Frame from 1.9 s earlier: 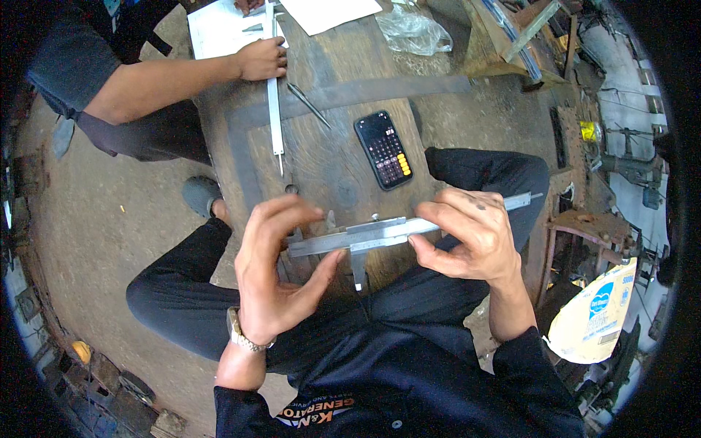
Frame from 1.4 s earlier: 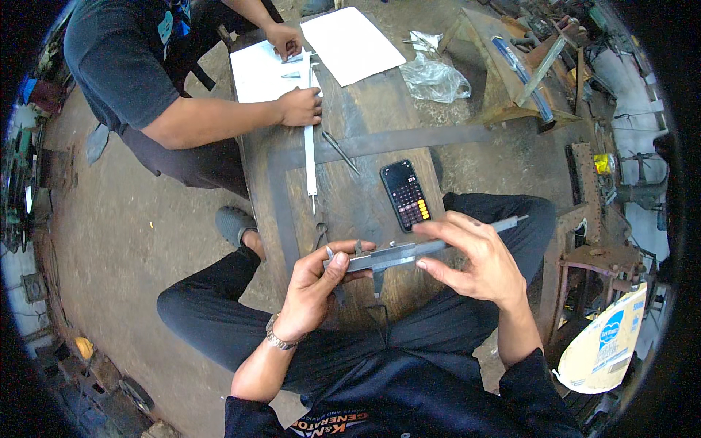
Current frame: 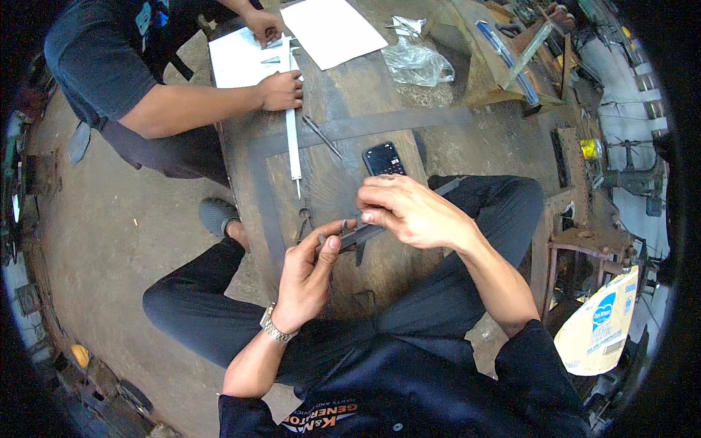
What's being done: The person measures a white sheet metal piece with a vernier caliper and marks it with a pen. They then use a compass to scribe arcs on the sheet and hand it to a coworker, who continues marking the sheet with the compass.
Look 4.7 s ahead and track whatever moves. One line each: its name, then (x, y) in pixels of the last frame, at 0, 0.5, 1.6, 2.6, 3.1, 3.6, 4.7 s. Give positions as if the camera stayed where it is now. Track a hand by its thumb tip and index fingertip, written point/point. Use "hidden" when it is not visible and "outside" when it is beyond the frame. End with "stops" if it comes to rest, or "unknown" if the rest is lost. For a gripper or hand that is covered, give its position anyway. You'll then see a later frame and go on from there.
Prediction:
steel vernier caliper: (367, 232) (374, 233) (369, 232) (416, 163) (406, 166) (401, 184) (382, 227)
small white sheet metal piece: hidden hidden hidden hidden hidden (291, 138) (346, 212)
left hand: (337, 236)/(346, 224) (321, 226)/(344, 220) (317, 226)/(342, 220) (256, 64)/(229, 71) (248, 75)/(242, 75) (273, 145)/(274, 141) (308, 225)/(313, 202)
right hand: (365, 219)/(374, 210) (368, 220)/(384, 210) (373, 225)/(386, 212) (420, 175)/(429, 163) (411, 178)/(417, 164) (406, 195)/(409, 175) (379, 238)/(378, 220)

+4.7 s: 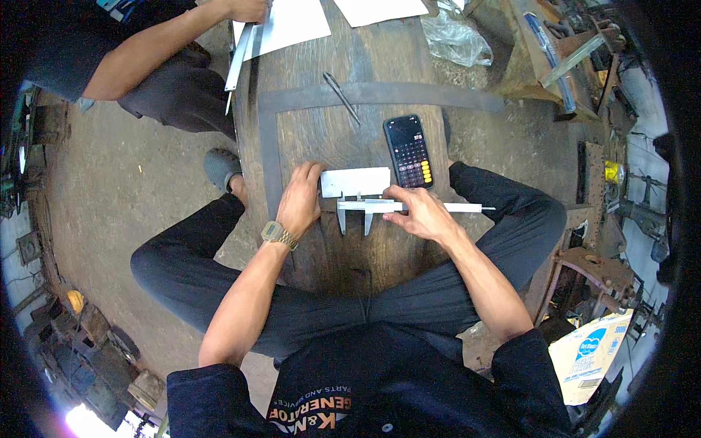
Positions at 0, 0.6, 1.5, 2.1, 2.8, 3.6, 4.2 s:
steel vernier caliper: (392, 206) (384, 177) (369, 150) (368, 135) (368, 136) (375, 148) (373, 149)
black smartphone: (409, 152) (409, 152) (409, 152) (409, 152) (411, 149) (375, 233) (385, 232)
left hand: (314, 190)/(323, 166) (323, 183)/(319, 165) (329, 167)/(331, 153) (323, 166)/(322, 154) (326, 164)/(324, 152) (329, 164)/(333, 153) (329, 166)/(332, 154)
right hand: (387, 217)/(389, 197) (384, 187)/(384, 166) (371, 160)/(366, 142) (389, 135)/(390, 117) (400, 167)/(433, 146) (398, 255)/(385, 213) (392, 165)/(384, 137)

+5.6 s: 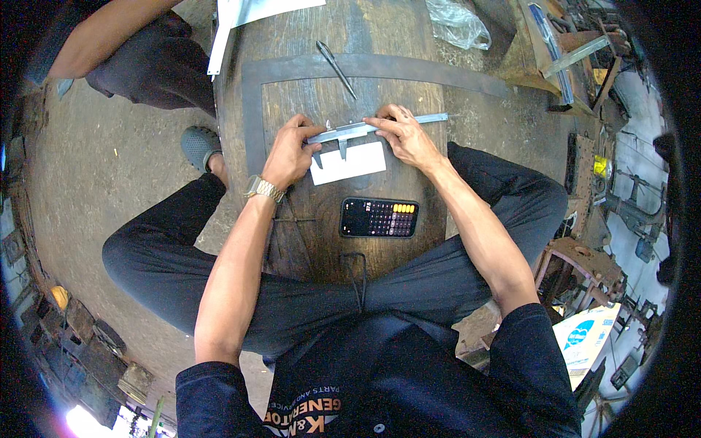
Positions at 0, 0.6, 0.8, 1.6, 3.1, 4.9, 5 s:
black pen: (336, 70) (336, 70) (336, 70) (336, 70) (336, 70) (391, 202) (389, 205)
right hand: (382, 133)/(366, 120) (380, 133)/(365, 119) (380, 132)/(365, 119) (381, 134)/(367, 120) (370, 97)/(370, 82) (383, 195)/(370, 185) (392, 207)/(375, 194)

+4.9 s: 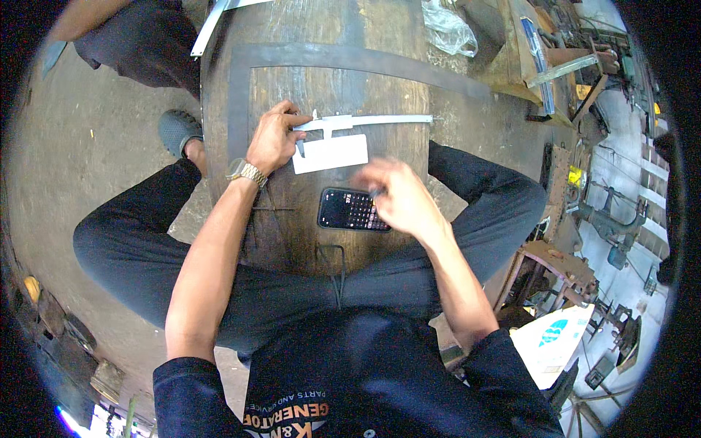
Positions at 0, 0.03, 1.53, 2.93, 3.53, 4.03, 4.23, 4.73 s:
black pen: (376, 193) (372, 197) (382, 145) (381, 139) (369, 148) (361, 159) (360, 161) (356, 166)
right hand: (366, 186)/(353, 176) (374, 199)/(357, 186) (350, 149)/(354, 142) (351, 146)/(356, 140) (337, 154)/(343, 148) (332, 164)/(338, 153) stops

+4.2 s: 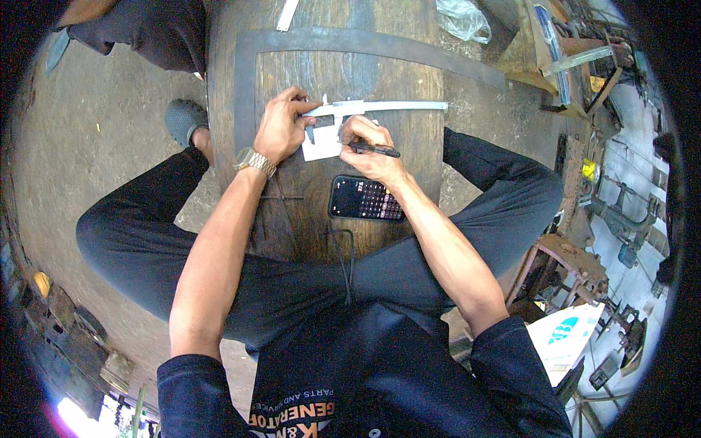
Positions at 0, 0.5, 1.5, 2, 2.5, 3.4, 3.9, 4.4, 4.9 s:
steel vernier caliper: (365, 106) (365, 106) (364, 105) (364, 102) (364, 102) (364, 101) (360, 90) stops
small white sheet metal piece: (331, 142) (331, 142) (331, 142) (331, 142) (331, 142) (331, 142) (331, 142) (354, 142) (317, 149)
black pen: (372, 148) (368, 153) (381, 140) (375, 145) (374, 144) (366, 146) (403, 121) (391, 67) (368, 57)
left hand: (312, 121)/(319, 103) (312, 119)/(320, 102) (311, 119)/(319, 102) (310, 112)/(316, 100) (311, 113)/(316, 100) (312, 108)/(316, 95) (302, 96)/(308, 78) (323, 143)/(316, 126) (300, 156)/(296, 142)
right hand: (344, 151)/(350, 141) (342, 152)/(347, 143) (347, 143)/(353, 138) (344, 146)/(351, 140) (343, 146)/(350, 139) (337, 148)/(348, 142) (370, 118)/(377, 116) (380, 97)/(386, 86) (374, 80)/(376, 62)

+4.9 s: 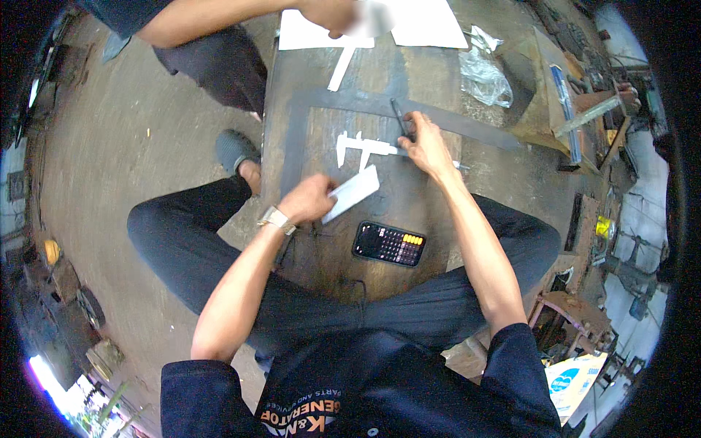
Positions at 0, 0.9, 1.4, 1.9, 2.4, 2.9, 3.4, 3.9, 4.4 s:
small white sheet metal piece: (352, 193) (287, 134) (366, 189) (370, 189) (364, 187) stops
dark metal compass: (301, 239) (295, 242) (414, 223) (420, 235) (409, 223) (403, 219) (401, 217) (400, 215) (367, 199)
left hand: (334, 198)/(333, 186) (281, 149)/(286, 134) (348, 186)/(351, 173) (348, 187)/(359, 174) (361, 220)/(365, 201) (359, 235)/(368, 197) (358, 235)/(367, 197) (358, 234)/(367, 197) (375, 214)/(386, 200)
right hand: (403, 141)/(406, 125) (325, 240)/(312, 234) (429, 273)/(424, 214) (418, 255)/(405, 234) (416, 244)/(399, 225) (411, 244)/(396, 225) (411, 242)/(395, 224) (410, 240)/(395, 223) (399, 222)/(394, 211)

